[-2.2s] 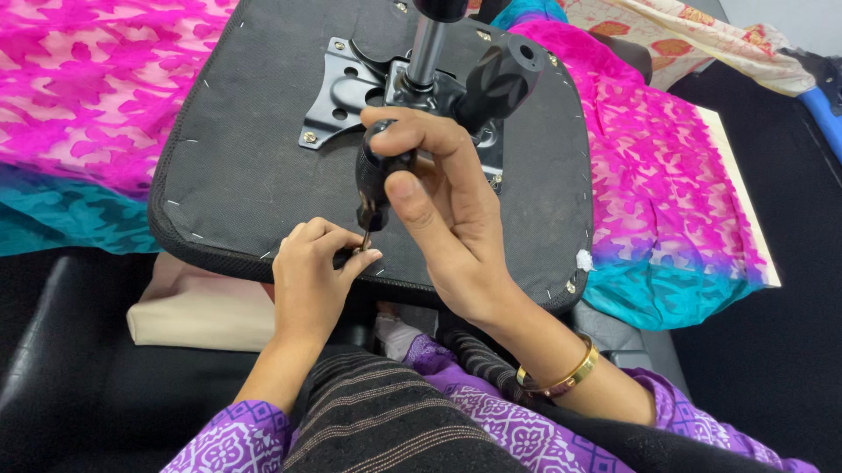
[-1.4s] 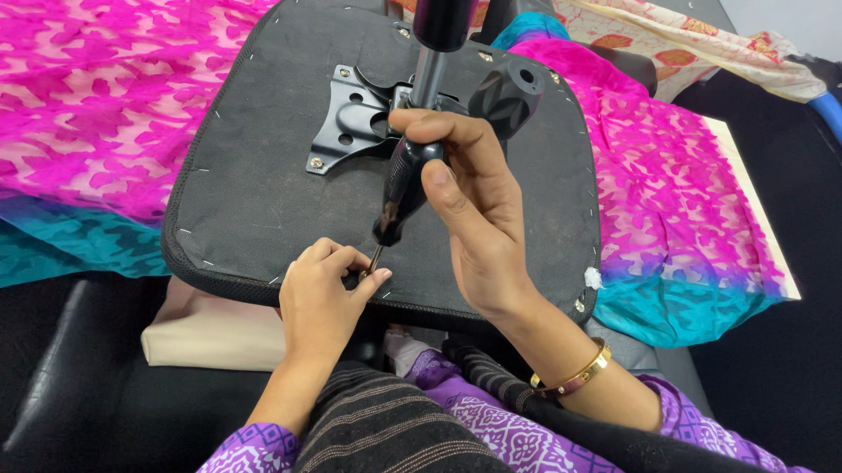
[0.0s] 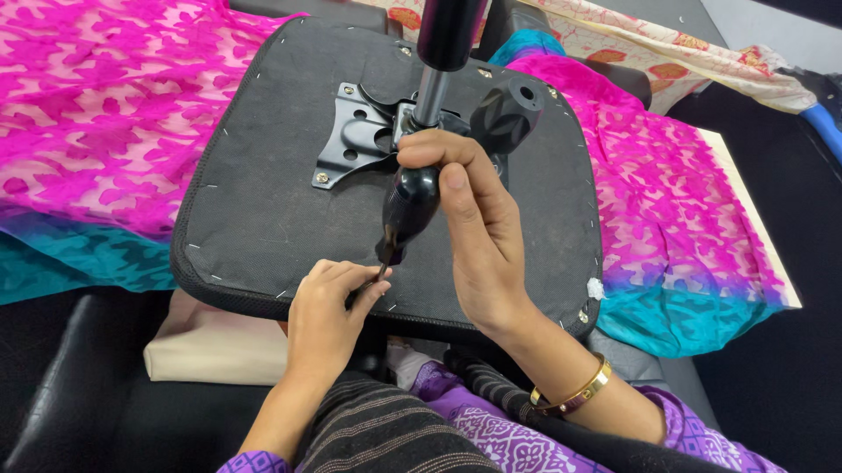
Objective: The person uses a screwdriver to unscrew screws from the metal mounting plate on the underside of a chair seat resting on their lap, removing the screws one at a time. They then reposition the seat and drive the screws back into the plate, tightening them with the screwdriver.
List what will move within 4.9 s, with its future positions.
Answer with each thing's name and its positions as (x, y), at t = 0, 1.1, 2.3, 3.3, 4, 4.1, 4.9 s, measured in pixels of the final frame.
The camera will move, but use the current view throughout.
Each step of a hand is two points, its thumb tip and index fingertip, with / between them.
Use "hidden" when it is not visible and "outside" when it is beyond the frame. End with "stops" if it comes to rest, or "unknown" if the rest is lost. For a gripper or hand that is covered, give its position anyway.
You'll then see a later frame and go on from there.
black-handled screwdriver: (401, 221) (411, 233) (399, 219) (385, 235) (413, 238) (415, 234) (402, 218)
left hand: (388, 284)/(381, 271) (396, 292)/(373, 282) (386, 297)/(384, 273) (386, 298)/(377, 281) stops
right hand: (450, 173)/(408, 173) (401, 203)/(404, 171) (439, 185)/(415, 139) (416, 208)/(389, 182) (414, 199)/(413, 161) (427, 203)/(420, 159) (429, 194)/(420, 151)

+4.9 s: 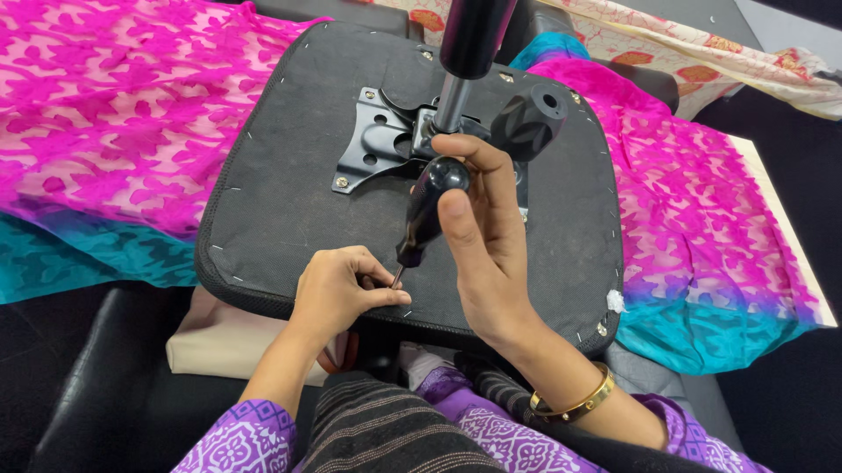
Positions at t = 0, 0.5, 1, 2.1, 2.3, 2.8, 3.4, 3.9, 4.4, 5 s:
black-handled screwdriver: (422, 221) (424, 219) (423, 230) (420, 224) (421, 227) (432, 227) (439, 230) (435, 226) (433, 222) (438, 215)
right hand: (449, 198)/(441, 154) (458, 193)/(443, 161) (426, 202)/(432, 152) (460, 200)/(432, 158) (441, 207)/(445, 153) (445, 199)/(447, 161) (476, 201)/(447, 163) (504, 183)/(451, 161) (491, 181)/(455, 154) (479, 184)/(471, 133)

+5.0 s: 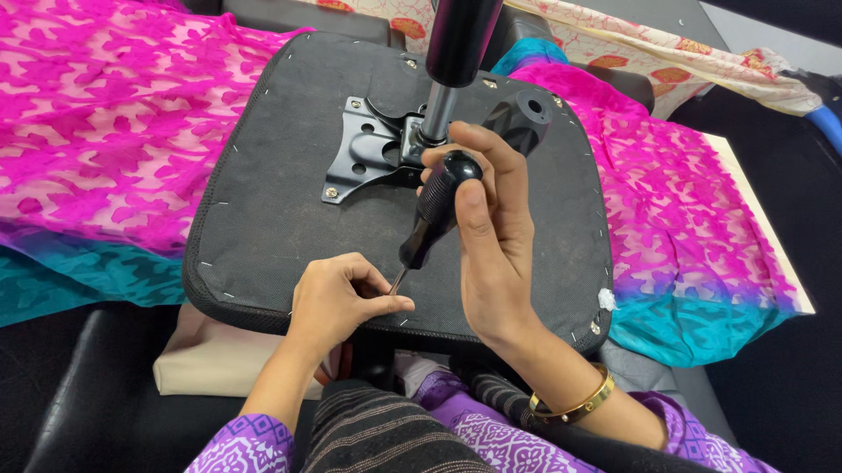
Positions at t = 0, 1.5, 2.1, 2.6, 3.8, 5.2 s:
black-handled screwdriver: (429, 222) (404, 228) (406, 229) (408, 227) (420, 231) (416, 240)
left hand: (409, 306)/(382, 298) (397, 318)/(392, 296) stops
right hand: (469, 191)/(459, 140) (441, 191)/(414, 172) (425, 213)/(428, 167) (446, 194)/(428, 173) (441, 200)/(436, 165) (452, 211)/(442, 195)

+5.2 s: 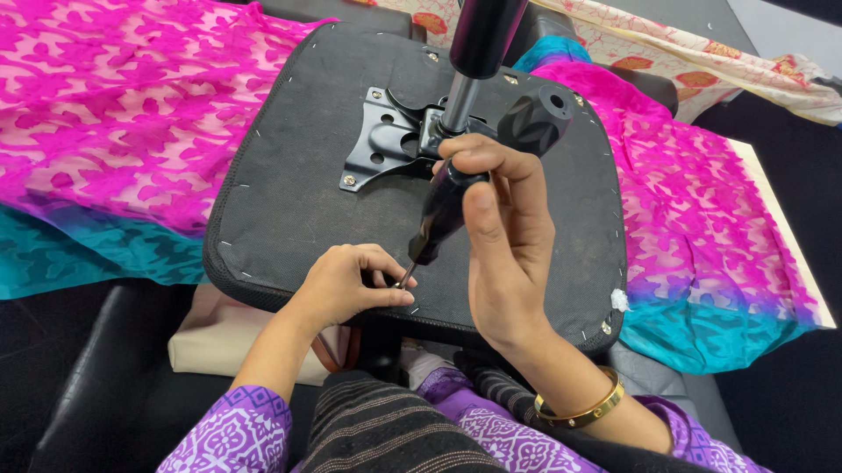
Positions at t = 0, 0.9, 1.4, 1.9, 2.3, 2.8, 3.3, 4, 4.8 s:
right hand: (473, 195)/(464, 180) (455, 191)/(472, 163) (453, 201)/(481, 162) (477, 190)/(473, 164) (488, 183)/(474, 149) (480, 192)/(481, 157) (470, 190)/(474, 149) (452, 184)/(474, 146) (502, 186)/(479, 146)

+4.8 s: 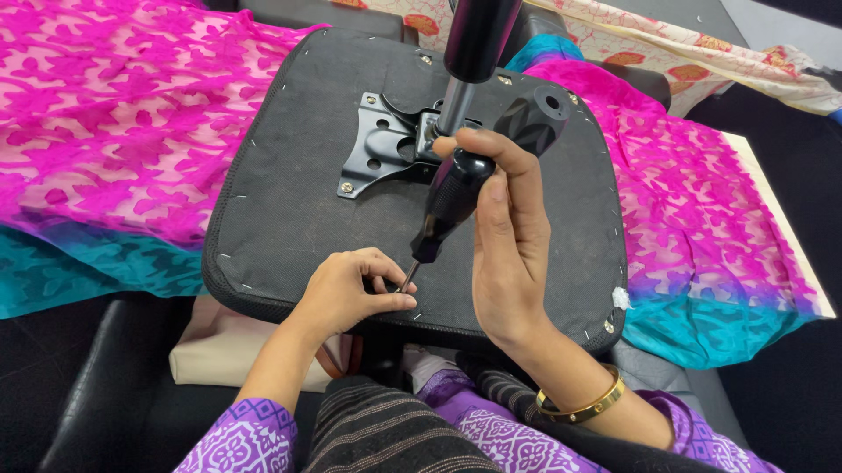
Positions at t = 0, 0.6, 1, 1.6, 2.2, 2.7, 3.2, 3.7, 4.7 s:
left hand: (412, 309)/(407, 290) (413, 309)/(409, 290) (412, 309)/(407, 292) (412, 310)/(407, 292) (413, 309)/(407, 292) (415, 310)/(410, 290) (387, 306)/(413, 262) (344, 273)/(364, 266) (340, 253)/(343, 280)
right hand: (494, 190)/(470, 150) (496, 183)/(468, 158) (490, 193)/(467, 167) (459, 189)/(468, 154) (440, 205)/(478, 152) (456, 195)/(463, 157) (489, 183)/(480, 161) (468, 190)/(493, 166) (466, 188)/(489, 162)

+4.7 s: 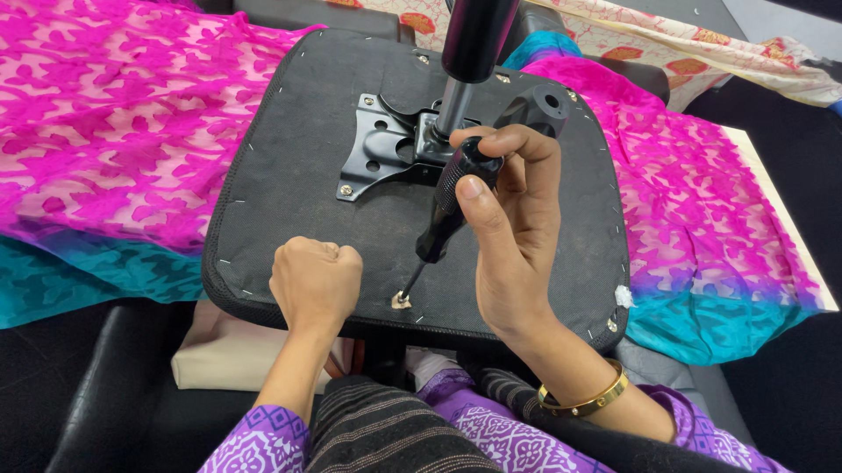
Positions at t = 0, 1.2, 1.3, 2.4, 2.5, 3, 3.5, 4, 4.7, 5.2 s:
black-handled screwdriver: (443, 219) (440, 221) (439, 222) (442, 219) (439, 222) (438, 216) (498, 205) (529, 207) (495, 226) (495, 234)
left hand: (340, 254)/(343, 281) (349, 258)/(373, 262) (348, 260)/(374, 263) (390, 283)/(405, 265) (399, 298)/(407, 278) (419, 295)/(417, 289) (428, 295)/(413, 295) (410, 299)/(417, 290) (414, 294)/(417, 286) (421, 290)/(399, 296)
right hand: (464, 187)/(488, 160) (453, 190)/(481, 166) (451, 189)/(479, 167) (483, 183)/(480, 159) (465, 188)/(479, 163) (503, 168)/(477, 161) (580, 154)/(569, 126) (614, 151)/(613, 119) (521, 191)/(532, 162) (466, 224)/(521, 181)

